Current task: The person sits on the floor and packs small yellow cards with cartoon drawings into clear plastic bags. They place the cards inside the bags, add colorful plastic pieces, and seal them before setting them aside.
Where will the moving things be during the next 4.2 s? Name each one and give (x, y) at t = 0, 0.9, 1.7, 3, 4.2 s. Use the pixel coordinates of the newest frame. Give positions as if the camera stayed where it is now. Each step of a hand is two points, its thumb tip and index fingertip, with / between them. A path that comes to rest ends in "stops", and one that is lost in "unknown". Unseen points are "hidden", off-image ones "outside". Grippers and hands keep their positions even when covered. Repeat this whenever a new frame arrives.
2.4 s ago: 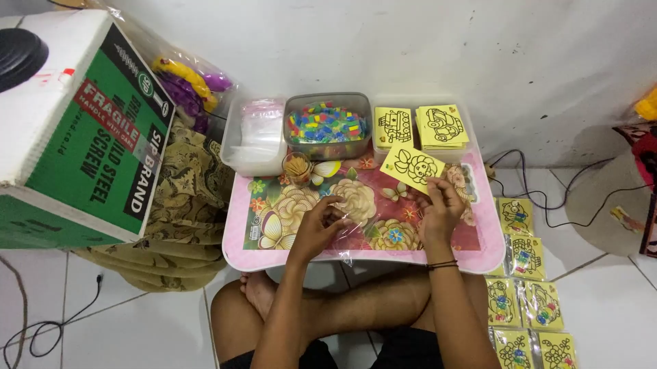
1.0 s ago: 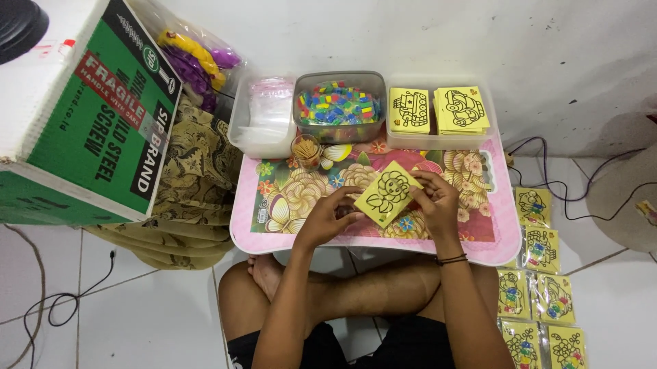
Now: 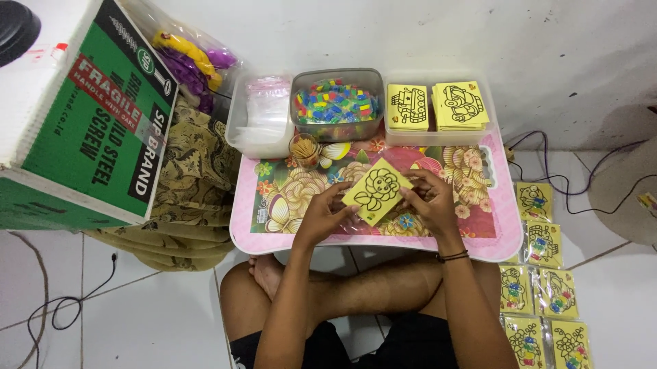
yellow card with flower cartoon: (378, 192) (374, 194) (372, 194) (366, 195) (362, 201)
left hand: (354, 210)/(355, 184) (359, 213)/(357, 178) (356, 206)/(353, 174) (349, 197)/(340, 165) (350, 202)/(349, 184)
right hand: (401, 188)/(404, 172) (399, 187)/(401, 179) (402, 188)/(404, 186) (396, 195)/(398, 187) (398, 195)/(394, 195)

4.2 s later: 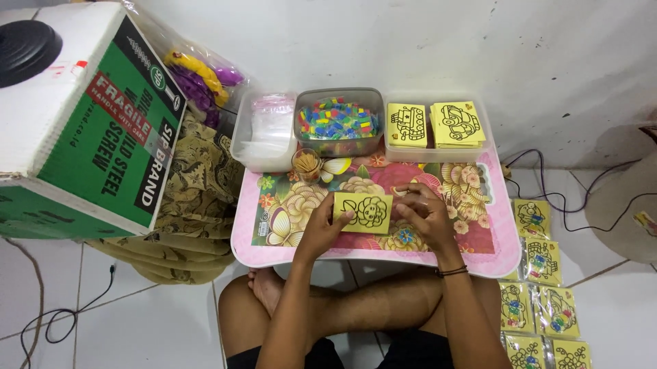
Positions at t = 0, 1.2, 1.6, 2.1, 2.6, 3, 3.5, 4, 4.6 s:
clear plastic bag: (376, 213) (368, 203) (367, 205) (362, 202) (364, 201) (366, 204) (367, 209) (368, 211) (372, 222)
small packet of colorful pieces: hidden hidden hidden (310, 115) (314, 107) (403, 154) (405, 208) (375, 200) (359, 213)
left hand: (351, 214)/(349, 196) (341, 207)/(339, 187) (341, 207)/(341, 187) (342, 207)/(338, 183) (341, 204)/(341, 182) (338, 206)/(336, 185) (337, 207)/(335, 191) (340, 210)/(339, 194) (346, 216)/(344, 203)
right hand: (397, 208)/(394, 207) (434, 185)/(432, 182) (351, 134)/(342, 119) (304, 122)/(309, 113) (317, 108)/(319, 100) (414, 158)/(420, 146) (418, 212)/(418, 200) (385, 206)/(395, 188) (366, 217)/(372, 208)

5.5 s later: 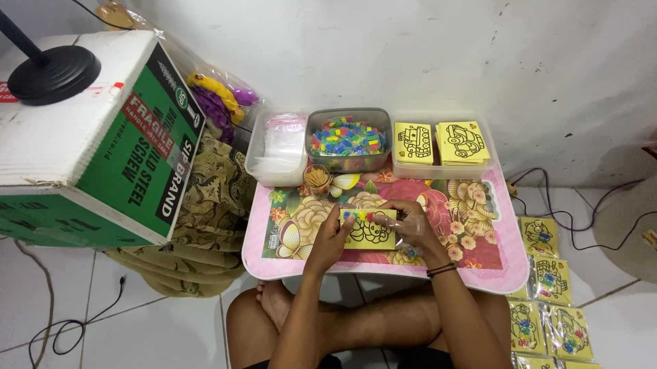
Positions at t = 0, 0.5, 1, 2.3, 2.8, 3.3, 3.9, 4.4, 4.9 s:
yellow card with flower cartoon: (368, 229) (372, 228) (371, 228) (363, 221) (362, 216) (362, 218) (361, 216) stops
clear plastic bag: (381, 230) (384, 229) (383, 229) (366, 221) (368, 216) stops
small packet of colorful pieces: (358, 216) (360, 213) (360, 212) (341, 206) stops
wooden toothpick: hidden hidden hidden hidden hidden hidden (440, 190) (397, 221) hidden
left hand: (347, 219)/(351, 207) (349, 218)/(359, 213) (355, 219)/(362, 215) (346, 213)/(345, 194) (345, 210)/(349, 201) (345, 210)/(351, 209) (342, 208)/(348, 206) (338, 207)/(344, 199) (335, 205)/(342, 196)
right hand: (374, 220)/(376, 215) (375, 219)/(377, 211) (379, 215)/(381, 214) (329, 186)/(330, 185) (327, 176)/(329, 177) (430, 177)/(431, 174) (437, 195)/(439, 193) (396, 219)/(396, 210) (410, 214)/(410, 207)

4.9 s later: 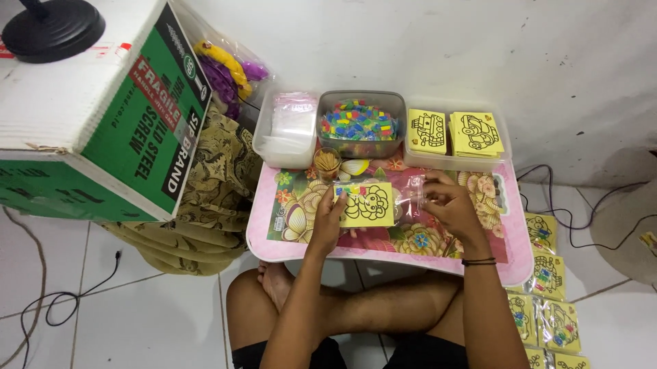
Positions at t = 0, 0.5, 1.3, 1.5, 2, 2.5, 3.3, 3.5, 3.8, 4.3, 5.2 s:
yellow card with flower cartoon: (364, 204) (364, 201) (362, 200) (362, 197) (356, 190) (383, 218) (381, 223) (381, 224) (382, 218) (385, 221) (389, 208)
clear plastic bag: (379, 202) (377, 199) (376, 199) (374, 195) (368, 186) (384, 208) (383, 214) (382, 216) (383, 214) (385, 217) (389, 206)
small packet of colorful pieces: (351, 191) (351, 189) (351, 192) (350, 189) (342, 187) (371, 227) (369, 232) (368, 232) (369, 226) (373, 230) (378, 217)
left hand: (344, 193)/(350, 184) (349, 195)/(350, 185) (360, 205)/(347, 190) (360, 203)/(347, 189) (356, 198)/(342, 186) (358, 203)/(345, 179) (362, 210)/(365, 186) (362, 208)/(363, 185) (362, 202)/(362, 185) (369, 212)/(360, 183) (369, 211)/(363, 184)
right hand: (419, 206)/(420, 198) (384, 210)/(385, 200) (403, 193)/(381, 198) (416, 184)/(395, 190) (384, 199)/(409, 175) (403, 200)/(427, 164) (401, 201)/(405, 187) (395, 205)/(399, 194) (400, 202)/(403, 210) (404, 198)/(406, 210) (409, 198)/(417, 174)

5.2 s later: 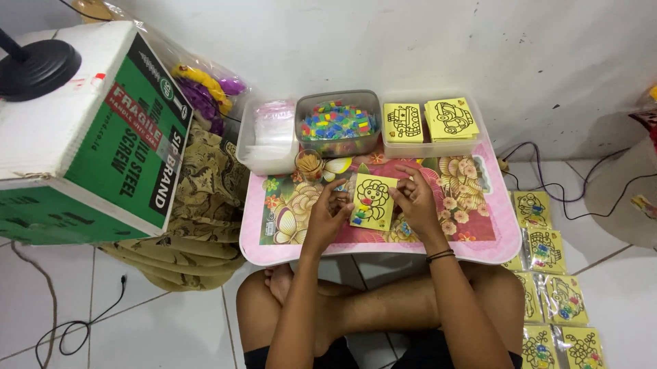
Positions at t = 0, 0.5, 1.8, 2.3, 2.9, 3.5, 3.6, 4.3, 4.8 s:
yellow card with flower cartoon: (373, 202) (374, 200) (444, 183) (558, 191) (525, 199) (526, 193) (531, 191) hidden hidden
clear plastic bag: (373, 200) (373, 199) (443, 182) (556, 190) (524, 199) (525, 193) (530, 190) hidden hidden
small packet of colorful pieces: (362, 211) (365, 210) (430, 189) (547, 199) (520, 210) (521, 204) (525, 202) hidden hidden
left hand: (353, 207)/(345, 181) (351, 205)/(346, 182) (349, 202)/(355, 198) (347, 202)/(351, 199) (336, 204)/(339, 200) (341, 203)/(346, 199) stops
right hand: (390, 189)/(396, 165) (387, 191)/(395, 165) (458, 185)/(466, 173) (583, 192)/(584, 183) (547, 198)/(539, 193) (536, 197)/(535, 190) (537, 191)/(540, 183) (381, 114)/(378, 107) (269, 145)/(266, 135)

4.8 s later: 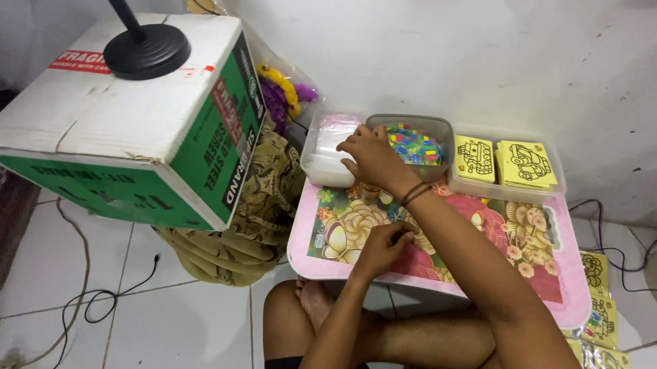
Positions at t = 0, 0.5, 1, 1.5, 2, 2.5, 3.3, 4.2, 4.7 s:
clear plastic bag: hidden (335, 143) (382, 156) (404, 217) (412, 227) (416, 235) (413, 239) (412, 253) (412, 252)
left hand: (410, 236)/(416, 234) (412, 237)/(416, 235) (409, 233)/(417, 232) (381, 220)/(391, 206) (401, 230)/(406, 235) (405, 234)/(407, 241) (410, 236)/(408, 239) (413, 242)/(408, 241) (414, 241)/(408, 239)
right hand: (343, 163)/(341, 152) (346, 160)/(342, 159) (400, 152)/(411, 141) (430, 241)/(444, 206) (425, 229)/(418, 213) (428, 228)/(439, 206) (420, 236)/(419, 235) (471, 207)/(471, 207) (476, 181)/(470, 165)

